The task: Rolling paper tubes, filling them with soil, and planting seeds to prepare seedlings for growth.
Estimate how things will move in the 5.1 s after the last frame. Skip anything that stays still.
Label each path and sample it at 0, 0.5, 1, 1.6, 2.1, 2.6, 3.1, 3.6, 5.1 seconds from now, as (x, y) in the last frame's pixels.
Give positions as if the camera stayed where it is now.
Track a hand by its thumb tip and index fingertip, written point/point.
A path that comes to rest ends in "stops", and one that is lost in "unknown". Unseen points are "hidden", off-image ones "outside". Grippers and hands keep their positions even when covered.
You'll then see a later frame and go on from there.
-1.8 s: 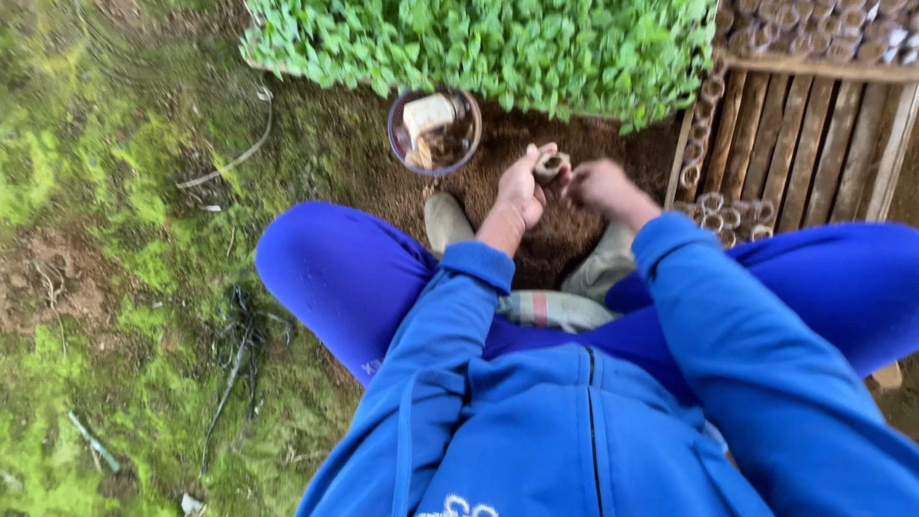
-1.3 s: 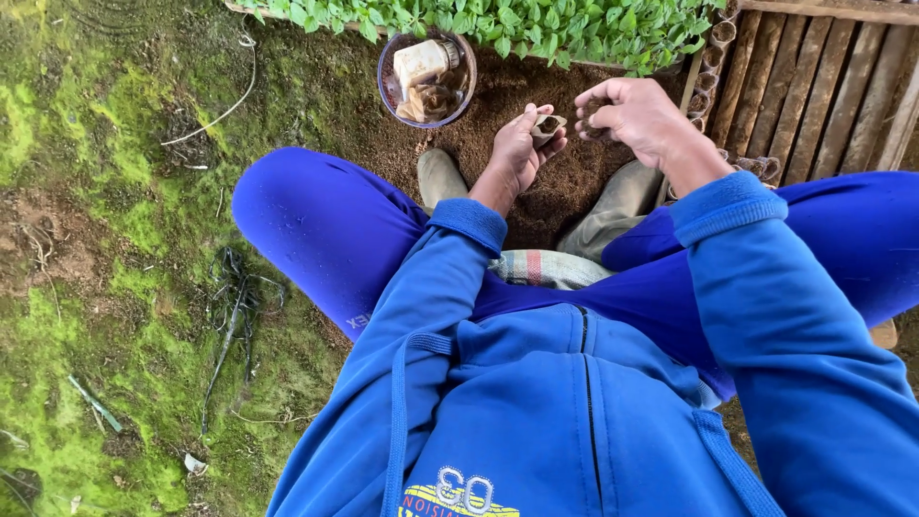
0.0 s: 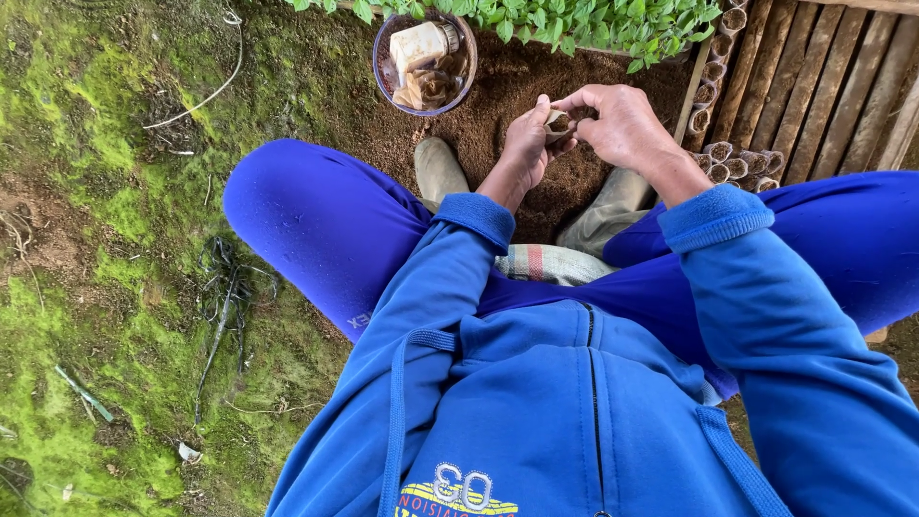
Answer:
small rolled paper tube: (559, 125) (557, 120) (555, 119) (559, 115) (563, 109) (562, 113) (565, 108) (562, 105) (577, 110)
left hand: (542, 96)/(566, 108) (540, 94)/(562, 104) (544, 95)/(562, 96) (540, 93)/(562, 91) (541, 92)/(562, 98) (539, 95)/(562, 91) (539, 90)/(564, 96) (535, 87)/(561, 80) (549, 86)/(579, 98)
right hand: (582, 129)/(562, 110) (577, 123)/(560, 111) (583, 134)/(560, 114) (560, 136)/(554, 124) (564, 123)/(557, 114) (557, 128)/(561, 125) (575, 116)/(569, 115) (561, 127)/(567, 97) (575, 128)/(583, 69)

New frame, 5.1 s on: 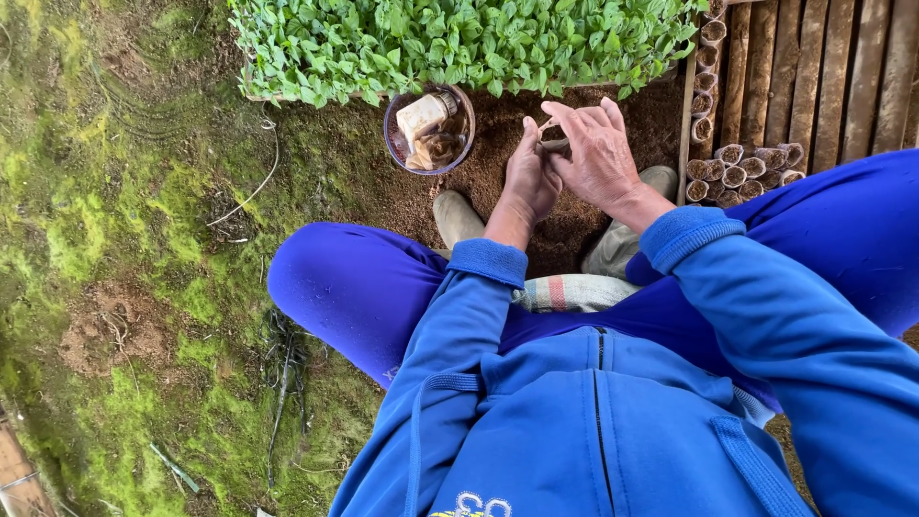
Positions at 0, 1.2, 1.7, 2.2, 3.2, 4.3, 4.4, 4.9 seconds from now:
small rolled paper tube: (554, 138) (557, 143) (558, 144) (547, 146) (533, 150) (539, 152) stops
left hand: (525, 120)/(556, 125) (535, 125)/(557, 125) (536, 126)/(559, 127) (524, 130)/(552, 128) (511, 132)/(534, 129) (516, 133)/(541, 136) (518, 133)/(543, 138) (522, 132)/(548, 145)
right hand: (554, 155)/(548, 103) (552, 137)/(554, 111) (548, 147)/(548, 119) (560, 137)/(554, 114) (548, 210)/(553, 203) (567, 153)/(545, 135) (564, 152)/(544, 136) (556, 153)/(533, 148)

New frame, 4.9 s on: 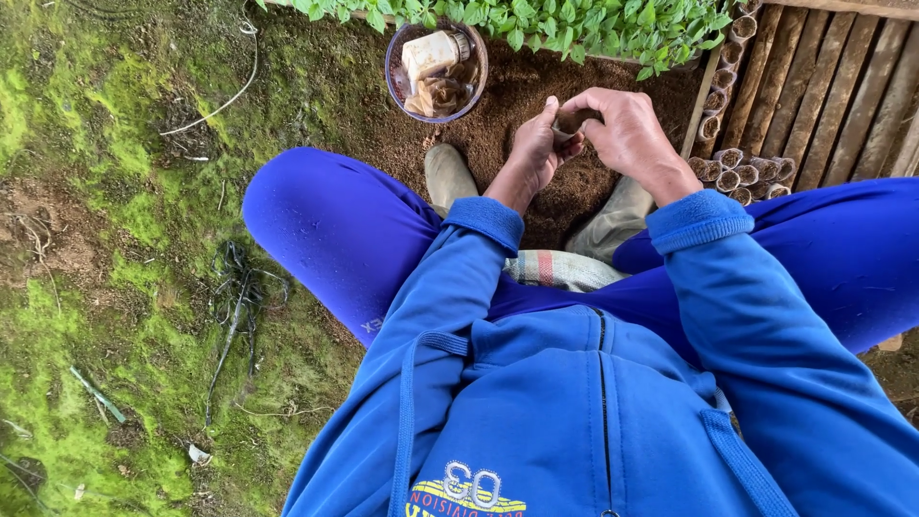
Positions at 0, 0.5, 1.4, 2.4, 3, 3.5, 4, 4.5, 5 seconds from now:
left hand: (551, 97)/(573, 117) (556, 97)/(575, 111) (556, 96)/(580, 105) (561, 96)/(584, 103) (558, 95)/(584, 109) (562, 103)/(583, 108) (561, 103)/(587, 102) (551, 100)/(577, 94) (545, 95)/(570, 101)
right hand: (590, 123)/(567, 113) (584, 124)/(576, 109) (595, 121)/(585, 120) (587, 114)/(583, 116) (578, 118)/(575, 113) (572, 131)/(571, 116) (579, 129)/(571, 113) (579, 121)/(573, 102) (572, 121)/(569, 126)

